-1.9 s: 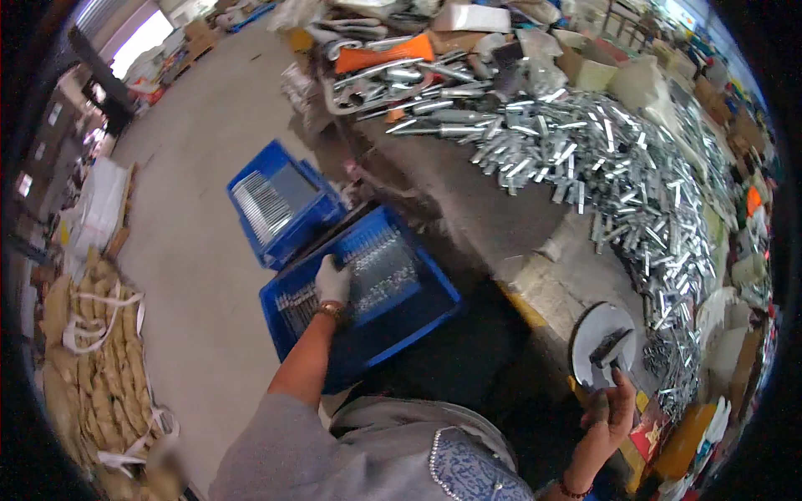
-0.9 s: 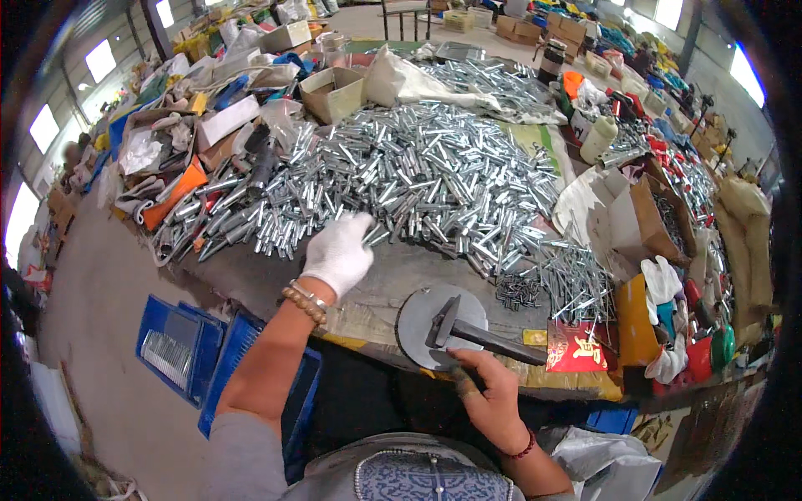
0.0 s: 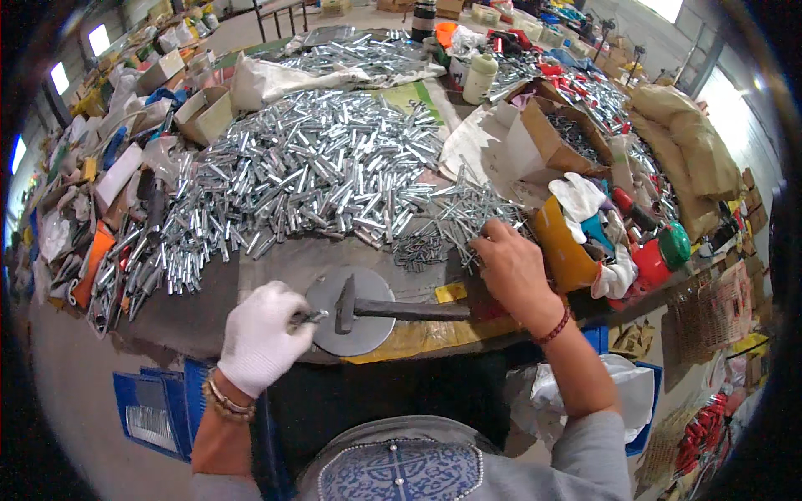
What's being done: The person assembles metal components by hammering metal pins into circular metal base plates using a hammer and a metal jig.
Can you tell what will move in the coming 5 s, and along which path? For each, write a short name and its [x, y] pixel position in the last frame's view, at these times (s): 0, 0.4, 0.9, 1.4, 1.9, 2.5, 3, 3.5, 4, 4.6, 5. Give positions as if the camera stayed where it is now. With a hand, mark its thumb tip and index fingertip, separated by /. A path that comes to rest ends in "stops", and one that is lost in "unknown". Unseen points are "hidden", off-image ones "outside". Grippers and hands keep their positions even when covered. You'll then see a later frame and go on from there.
hammer with dark handle: [386, 309] [386, 309] [386, 309] [386, 309] [386, 309] [386, 309] [386, 309] [386, 309] [386, 309] [379, 307] [376, 329]
silver metal socket tube: [313, 317] [332, 334] [338, 342] stops
thin metal rod: hidden [379, 324] [362, 338] [359, 340] [355, 340] [380, 334] [360, 341] hidden hidden [378, 333] [377, 335]
left hand: [309, 325]/[299, 315] [331, 342]/[326, 332] [332, 348]/[329, 339] [332, 350]/[329, 339] [334, 352]/[333, 341] [338, 353]/[334, 341] [338, 351]/[336, 339] [333, 353]/[332, 342] [335, 353]/[335, 340] [342, 352]/[339, 339] [335, 351]/[335, 337]
right hand: [487, 254]/[483, 249] [421, 333]/[401, 320] [388, 349]/[377, 336] [386, 350]/[372, 337] [384, 350]/[369, 336] [434, 277]/[429, 263] [385, 351]/[361, 332] [370, 348]/[356, 335] [371, 345]/[361, 334] [424, 326]/[387, 295] [425, 354]/[381, 334]

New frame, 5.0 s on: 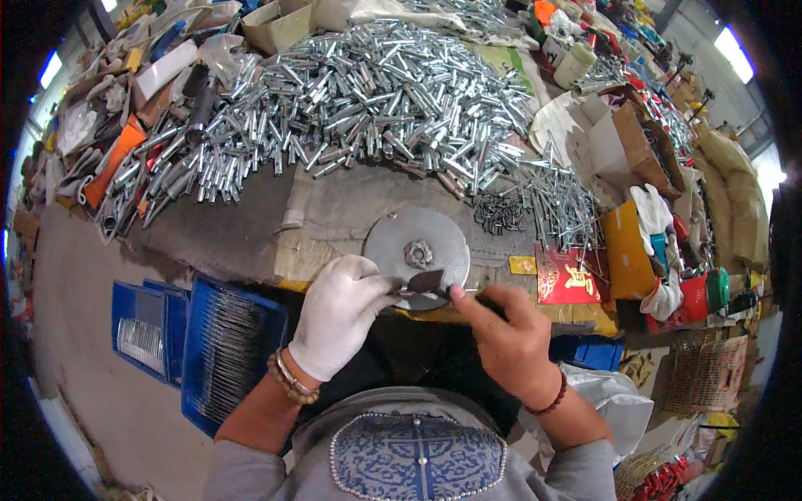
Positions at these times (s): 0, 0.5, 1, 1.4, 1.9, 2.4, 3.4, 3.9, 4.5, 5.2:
hammer with dark handle: [441, 286] [455, 249] stops
silver metal socket tube: [399, 292] [400, 296] [385, 299] [257, 313] hidden hidden hidden hidden hidden hidden
thin metal rod: [439, 292] [426, 313] [399, 343] [290, 345] hidden hidden hidden hidden hidden hidden
silver metal socket tube: hidden hidden hidden hidden hidden hidden [373, 264] [390, 278] [393, 288] [395, 289]
thin metal rod: hidden hidden hidden hidden hidden hidden hidden [567, 264] [423, 292] [409, 289]
left hand: [386, 299]/[392, 284] [386, 298]/[391, 278] [392, 323]/[374, 283] [267, 326]/[253, 311] [222, 340]/[213, 343] [207, 232]/[203, 225] [365, 273]/[363, 238] [386, 286]/[386, 273] [381, 296]/[379, 283] [382, 296]/[384, 283]
right hand: [483, 324]/[452, 292] [449, 339]/[446, 310] [406, 374]/[401, 349] [482, 288]/[478, 257] [486, 281]/[480, 256] [461, 307]/[454, 285] [540, 259]/[554, 247] [571, 264]/[579, 246] [453, 308]/[444, 296] [431, 305]/[424, 291]

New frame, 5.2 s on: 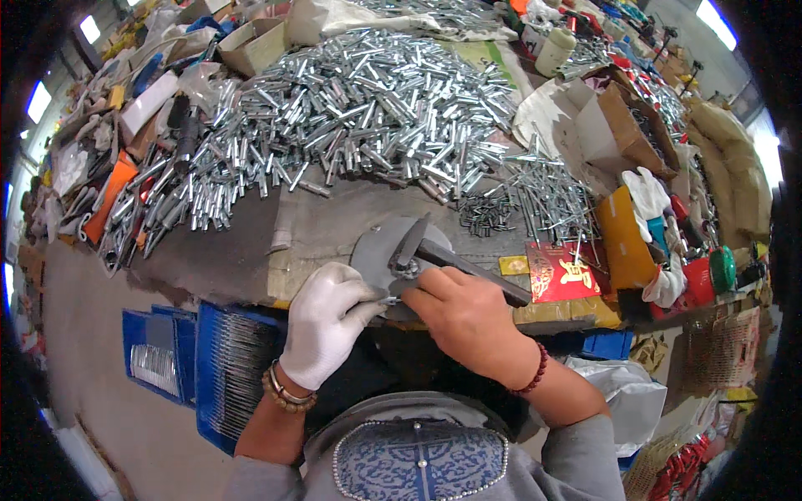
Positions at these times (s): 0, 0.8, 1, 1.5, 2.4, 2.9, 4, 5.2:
hammer with dark handle: [446, 258] [446, 258] [446, 258] [446, 258] [445, 266] [431, 281] [437, 261] [437, 261]
silver metal socket tube: [386, 301] [388, 300] [389, 300] [388, 298] [389, 298] [388, 297] [371, 311] hidden
thin metal rod: [400, 299] [430, 295] [412, 297] [410, 296] [428, 293] [416, 293] [388, 355] hidden
left hand: [374, 308]/[374, 296] [380, 307]/[377, 296] [379, 306]/[377, 295] [377, 308]/[370, 298] [380, 305]/[379, 293] [375, 308]/[373, 294] [377, 333]/[350, 290] [194, 350]/[188, 350]
right hand: [423, 313]/[414, 300] [477, 245]/[480, 230] [433, 308]/[421, 265] [410, 311]/[387, 260] [483, 301]/[467, 250] [473, 317]/[441, 274] [400, 383]/[387, 357] [449, 332]/[438, 302]

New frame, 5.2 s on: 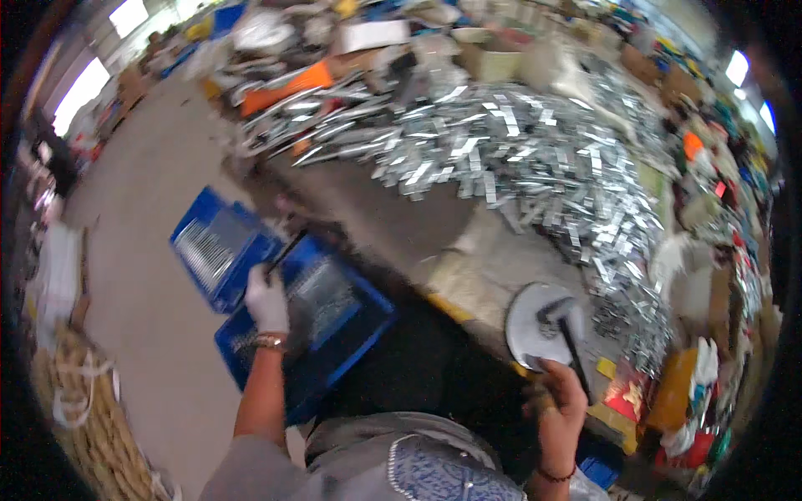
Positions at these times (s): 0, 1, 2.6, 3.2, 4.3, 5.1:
silver metal socket tube: hidden [482, 227] [519, 340] [523, 335] [515, 346] [516, 345]
thin metal rod: hidden hidden [548, 362] [541, 348] [545, 363] [529, 350]
left hand: [274, 269]/[267, 265] [481, 235]/[477, 219] [506, 342]/[511, 332] [508, 335]/[518, 325] [502, 344]/[512, 338] [501, 345]/[505, 338]
right hand: [533, 393]/[539, 366] [628, 337]/[642, 322] [557, 379]/[568, 364] [553, 375]/[555, 362] [593, 340]/[602, 327] [540, 368]/[541, 346]

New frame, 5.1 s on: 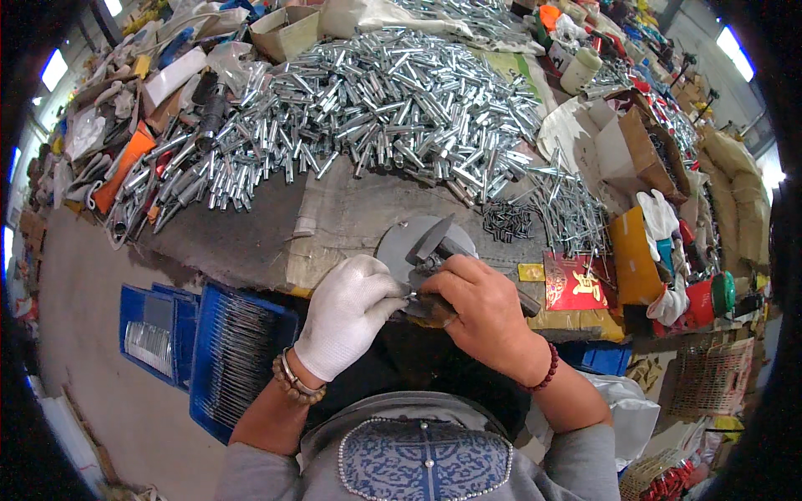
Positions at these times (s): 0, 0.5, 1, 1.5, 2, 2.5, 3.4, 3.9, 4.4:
hammer with dark handle: [449, 248] [449, 248] [464, 276] [454, 268] stops
silver metal socket tube: [409, 296] [405, 293] [410, 294] [409, 296] [407, 292] [384, 296] hidden hidden hidden
thin metal rod: [424, 296] [437, 296] [450, 297] [445, 296] [427, 331] [400, 342] hidden hidden hidden
left hand: [394, 303]/[391, 295] [388, 301]/[389, 293] [395, 305]/[389, 294] [394, 302]/[392, 291] [386, 303]/[383, 273] [390, 323]/[361, 279] [229, 352]/[219, 354] [254, 217]/[250, 209] [329, 178]/[316, 174]
right hand: [448, 308]/[430, 287] [436, 310]/[424, 290] [498, 316]/[480, 267] [491, 305]/[465, 257] [437, 361]/[434, 332] [416, 378]/[407, 341] [486, 298]/[482, 266] [464, 317]/[454, 298] [449, 333]/[444, 306]

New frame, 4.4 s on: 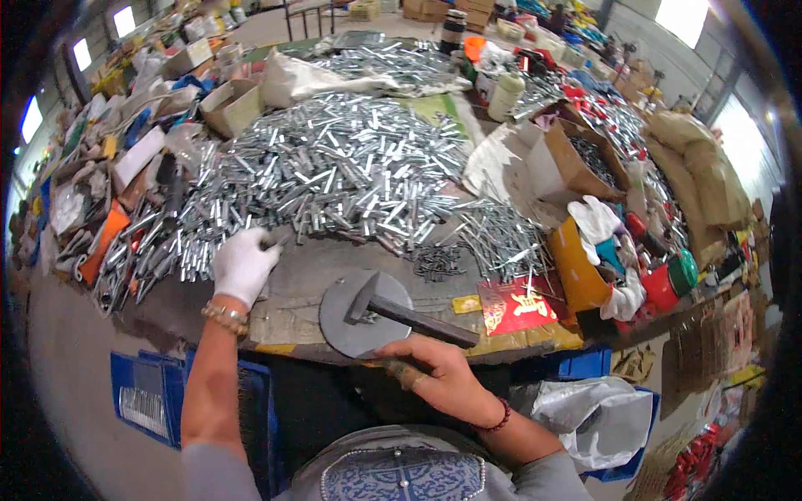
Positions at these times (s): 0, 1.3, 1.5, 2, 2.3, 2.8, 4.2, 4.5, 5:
silver metal socket tube: [267, 244] [350, 339] [354, 341] [356, 347] [357, 348] [362, 345] [362, 344] [358, 344] [353, 344]
thin metal rod: hidden [375, 339] [374, 340] [387, 342] [394, 342] [379, 343] [393, 340] [388, 339] [380, 370]
left hand: [277, 248]/[267, 245] [345, 348]/[337, 337] [344, 349]/[338, 339] [345, 353]/[345, 344] [346, 353]/[345, 345] [349, 351]/[346, 343] [349, 353]/[346, 342] [346, 351]/[341, 344] [351, 355]/[348, 339]
right hand: [396, 371]/[386, 348] [403, 352]/[393, 338] [402, 351]/[390, 337] [418, 334]/[406, 318] [440, 292]/[433, 276] [405, 344]/[387, 324] [435, 355]/[410, 316] [434, 350]/[399, 315] [394, 389]/[393, 370]

